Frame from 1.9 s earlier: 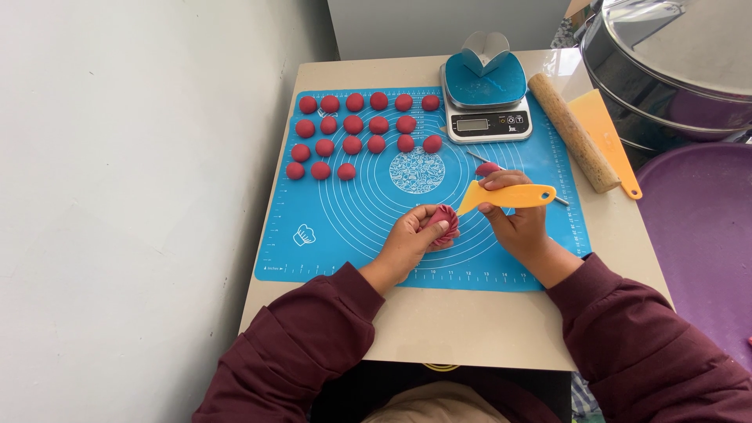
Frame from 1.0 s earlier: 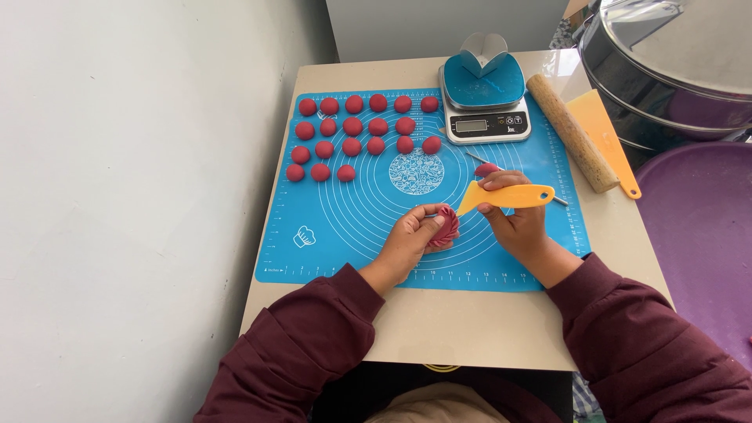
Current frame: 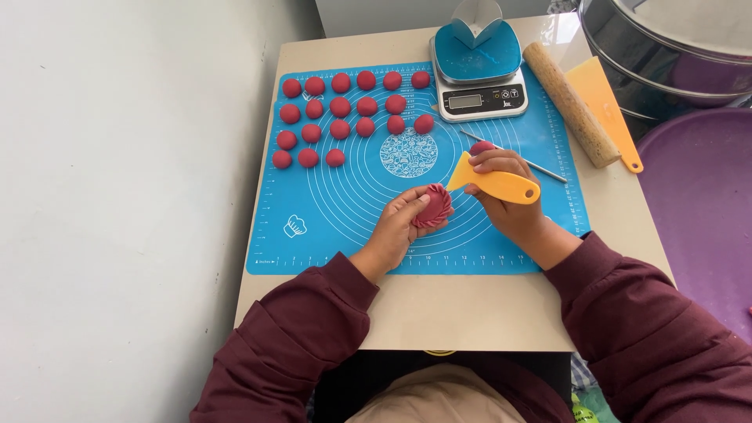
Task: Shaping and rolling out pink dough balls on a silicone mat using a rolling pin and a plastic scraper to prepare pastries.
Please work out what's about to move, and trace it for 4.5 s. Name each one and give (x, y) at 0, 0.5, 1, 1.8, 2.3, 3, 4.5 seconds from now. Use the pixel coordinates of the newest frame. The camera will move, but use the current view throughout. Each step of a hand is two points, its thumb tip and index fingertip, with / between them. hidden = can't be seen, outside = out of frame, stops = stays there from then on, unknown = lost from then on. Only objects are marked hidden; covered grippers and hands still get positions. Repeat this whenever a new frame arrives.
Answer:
small yellow plastic scraper with handle: (491, 182) (479, 192) (477, 198) (478, 193) (485, 191) (478, 192) (475, 193)
right hand: (466, 183)/(476, 167) (459, 196)/(463, 179) (458, 200)/(458, 187) (460, 197)/(463, 181) stops

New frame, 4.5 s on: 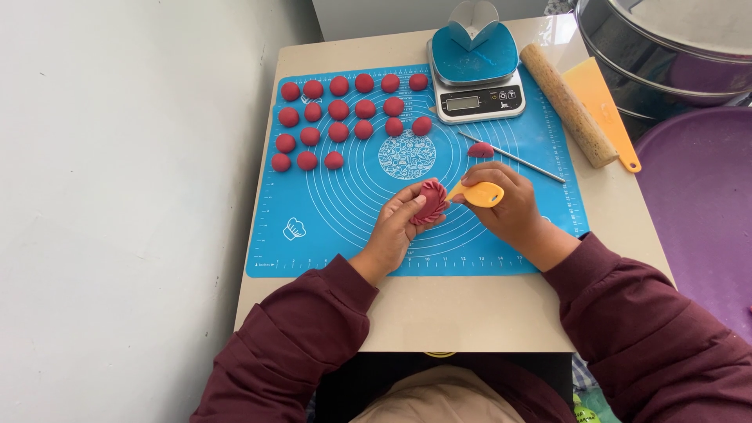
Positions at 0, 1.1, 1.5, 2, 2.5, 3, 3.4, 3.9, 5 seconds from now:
small yellow plastic scraper with handle: (472, 194) (469, 198) (468, 199) (471, 206) (473, 208) (474, 209) (473, 206) (484, 196) (480, 194)
left hand: (423, 196)/(435, 180) (420, 195)/(429, 175) (423, 198)/(432, 175) (431, 204)/(428, 177) (433, 204)/(430, 183) (434, 205)/(434, 183) (434, 207)/(432, 179) (434, 208)/(432, 177) (428, 202)/(426, 173)
right hand: (458, 194)/(464, 182) (456, 194)/(461, 190) (454, 195)/(458, 190) (452, 204)/(459, 196) (453, 207)/(461, 198) (455, 207)/(463, 197) (455, 202)/(462, 193) (462, 194)/(471, 184) (463, 193)/(465, 164)

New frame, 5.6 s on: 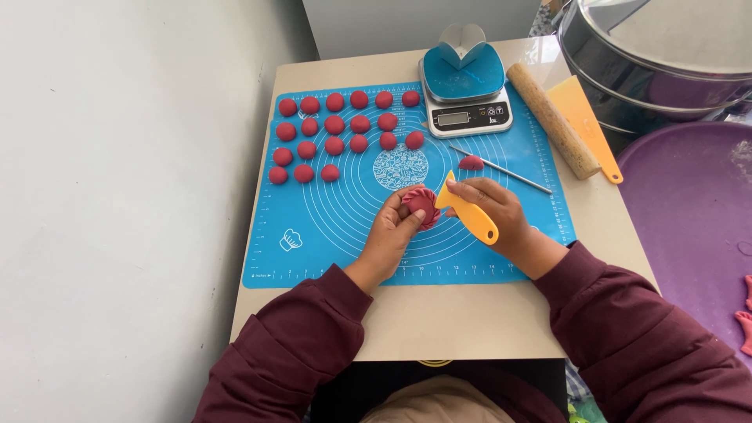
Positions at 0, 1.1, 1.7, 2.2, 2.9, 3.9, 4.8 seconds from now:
small yellow plastic scraper with handle: (465, 210) (461, 214) (472, 205) (479, 194) (480, 191) (473, 198) (465, 203)
right hand: (451, 211)/(449, 184) (448, 211)/(445, 193) (452, 204)/(456, 182) (459, 195)/(472, 162) (459, 193)/(477, 161) (450, 197)/(466, 180) (447, 202)/(458, 182)

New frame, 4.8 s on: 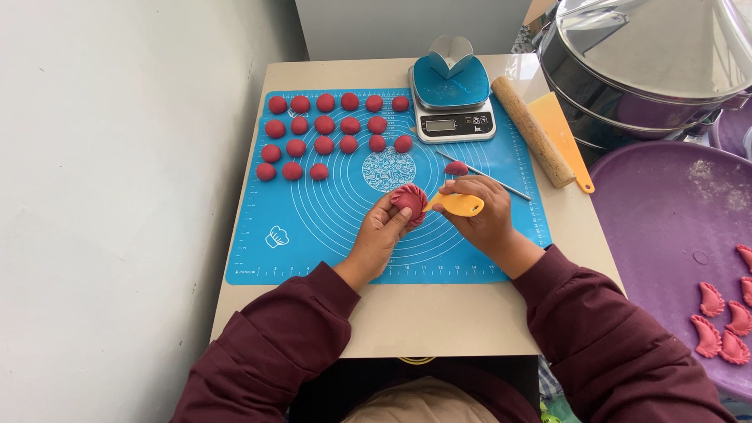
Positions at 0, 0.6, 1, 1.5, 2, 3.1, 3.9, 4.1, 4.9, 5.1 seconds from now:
small yellow plastic scraper with handle: (454, 204) (453, 208) (453, 206) (448, 214) (446, 216) (452, 187) (430, 195) stops
pink crimped dumpling: (409, 204) (405, 202) (406, 202) (403, 201) (403, 199) (397, 198) (417, 205) (419, 207) (431, 211) (444, 215)
left hand: (410, 209)/(411, 186) (406, 206)/(406, 184) (404, 205)/(405, 184) (397, 203)/(402, 185) (397, 202)/(402, 185) (387, 198)/(394, 180) (413, 211)/(418, 190) (413, 213)/(417, 193) (422, 214)/(421, 199) (422, 214)/(423, 201)
right hand: (436, 203)/(448, 184) (436, 205)/(446, 189) (437, 200)/(447, 190) (431, 212)/(437, 209) (430, 212)/(436, 210) (443, 193)/(465, 155) (420, 218)/(416, 178) (420, 219)/(417, 176) (430, 222)/(427, 196) (443, 223)/(439, 200)

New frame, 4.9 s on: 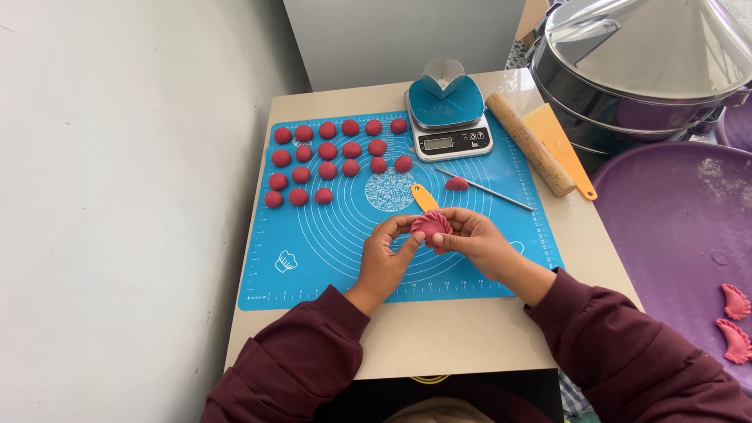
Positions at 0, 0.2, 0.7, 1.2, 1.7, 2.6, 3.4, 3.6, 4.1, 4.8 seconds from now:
pink crimped dumpling: (431, 229) (445, 232) (480, 243) (709, 260) outside outside (729, 335) outside hidden hidden
left hand: (422, 232)/(421, 217) (422, 233)/(423, 220) (423, 234)/(425, 222) (427, 237)/(429, 223) (426, 234)/(427, 219) (426, 238)/(428, 224) (422, 232)/(422, 217) (425, 228)/(426, 215) (380, 193)/(374, 173) (359, 193)/(354, 180)
right hand: (432, 239)/(428, 214) (445, 240)/(440, 217) (482, 250)/(477, 229) (709, 273)/(720, 260) outside outside (700, 333)/(709, 326) (749, 314)/outside (584, 283)/(577, 259) (426, 234)/(424, 227)

